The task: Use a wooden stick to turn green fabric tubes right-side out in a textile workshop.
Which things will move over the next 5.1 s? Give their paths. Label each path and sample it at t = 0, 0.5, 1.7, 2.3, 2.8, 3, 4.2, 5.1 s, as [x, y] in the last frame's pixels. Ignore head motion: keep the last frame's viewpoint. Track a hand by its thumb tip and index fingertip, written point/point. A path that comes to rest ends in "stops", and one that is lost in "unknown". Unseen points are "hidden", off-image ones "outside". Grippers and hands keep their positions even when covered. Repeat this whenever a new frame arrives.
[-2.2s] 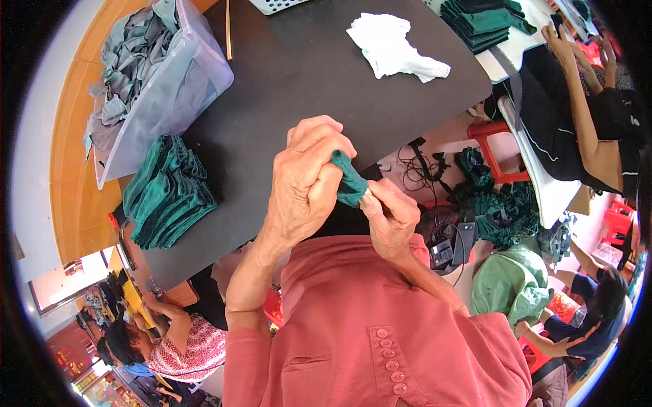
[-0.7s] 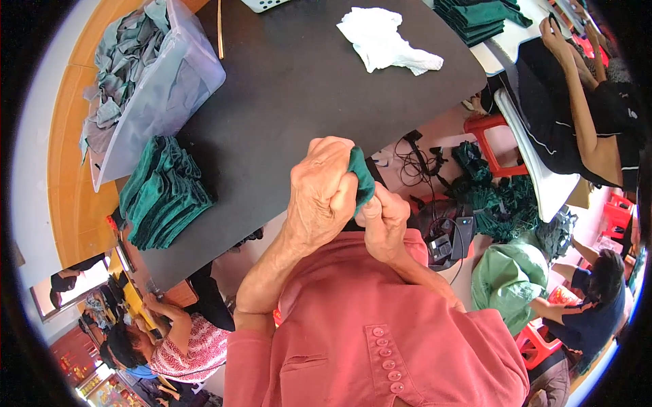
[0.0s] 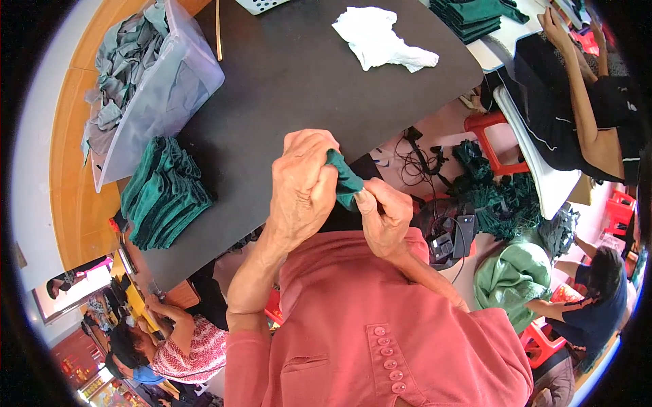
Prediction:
green velvet fabric tube: [344, 179] [342, 177] [357, 147] [322, 141] [293, 156] [297, 146] [281, 139] [277, 165]
wooden stick: hidden hidden hidden hidden [382, 175] [384, 172] [372, 153] [357, 155]
left hand: [326, 170]/[335, 164] [322, 171]/[328, 171] [329, 156]/[325, 132] [327, 183]/[317, 184] [264, 158]/[273, 144] [267, 161]/[279, 154] [181, 166]/[261, 158] [257, 143]/[269, 136]
right hand: [358, 189]/[355, 190] [357, 189]/[353, 195] [365, 182]/[350, 184] [345, 151]/[343, 144] [338, 177]/[324, 161] [340, 160]/[328, 148] [329, 149]/[325, 129] [315, 169]/[309, 154]

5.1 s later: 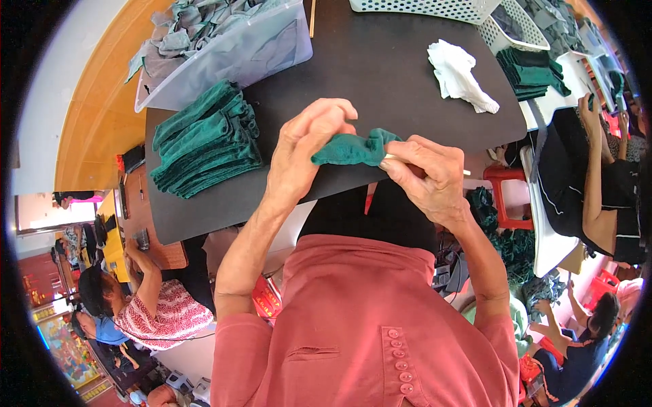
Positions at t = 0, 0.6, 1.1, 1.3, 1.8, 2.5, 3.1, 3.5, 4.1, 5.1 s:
green velvet fabric tube: [354, 150] [353, 147] [352, 153] [353, 153] [359, 154] [360, 160] [360, 152] [361, 154] [363, 165] [380, 158]
wooden stick: [427, 164] [408, 171] [397, 172] [392, 174] [388, 174] [385, 172] [382, 170] [382, 174] [386, 199] hidden
left hand: [342, 123]/[354, 121] [340, 153]/[349, 139] [330, 144]/[351, 130] [329, 145]/[347, 137] [342, 117]/[350, 108] [366, 131]/[368, 124] [334, 132]/[346, 129] [341, 134]/[357, 131] [341, 149]/[355, 141] [369, 159]/[373, 154]
right hand: [386, 164]/[387, 149] [382, 163]/[379, 139] [383, 167]/[367, 137] [381, 166]/[366, 129] [382, 165]/[363, 130] [380, 168]/[364, 132] [375, 167]/[364, 128] [376, 170]/[370, 133] [382, 171]/[365, 140] [386, 164]/[396, 143]

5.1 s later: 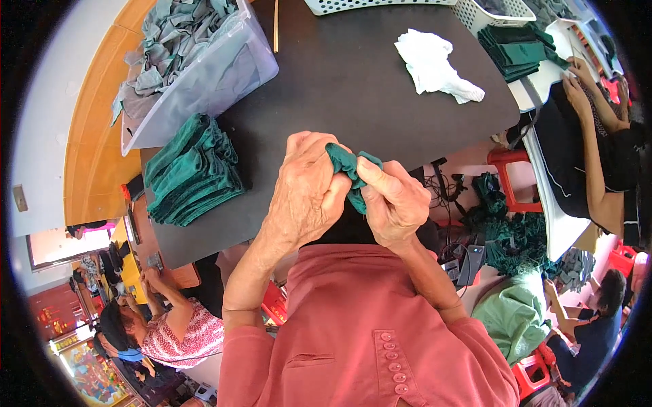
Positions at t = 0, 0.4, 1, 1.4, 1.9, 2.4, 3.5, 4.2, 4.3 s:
green velvet fabric tube: [350, 173] [345, 176] [343, 184] [354, 178] [360, 181] [365, 182] [377, 191] [349, 169] [350, 169]
left hand: [341, 175]/[344, 170] [324, 167]/[341, 157] [327, 168]/[335, 162] [344, 171]/[345, 170] [353, 172]/[353, 167] [358, 172]/[356, 170] [371, 187]/[368, 184] [333, 160]/[341, 138] [333, 158]/[340, 136]
right hand: [360, 177]/[361, 158] [359, 183]/[355, 160] [357, 194]/[350, 165] [364, 187]/[365, 166] [373, 182]/[369, 160] [377, 187]/[377, 162] [393, 210]/[380, 188] [388, 202]/[392, 178] [394, 206]/[396, 185]

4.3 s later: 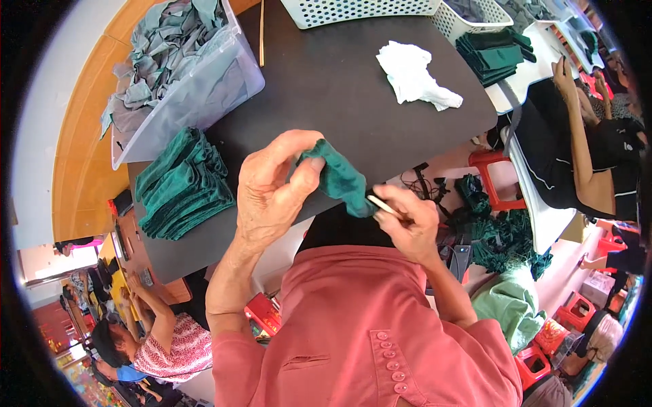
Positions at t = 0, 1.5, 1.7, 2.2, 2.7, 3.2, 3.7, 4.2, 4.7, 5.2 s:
green velvet fabric tube: [339, 176] [354, 168] [347, 172] [334, 153] [325, 141] [334, 146] [352, 138] [362, 143] [356, 146] [355, 148]
wooden stick: [394, 213] [426, 128] [427, 142] [425, 139] [412, 181] [413, 195] [401, 174] hidden hidden hidden
left hand: [322, 167]/[328, 146] [344, 153]/[349, 149] [336, 151]/[350, 153] [324, 119]/[338, 123] [308, 106]/[346, 119] [343, 114]/[356, 116] [363, 142]/[365, 134] [366, 151]/[366, 149] [357, 154]/[348, 162] [363, 158]/[349, 171]
right hand: [381, 210]/[382, 190] [394, 112]/[378, 109] [406, 111]/[386, 110] [401, 118]/[388, 102] [396, 180]/[389, 157] [377, 192]/[370, 171] [389, 179]/[387, 172] [386, 170]/[389, 169] [387, 165]/[389, 157] [376, 169]/[379, 158]

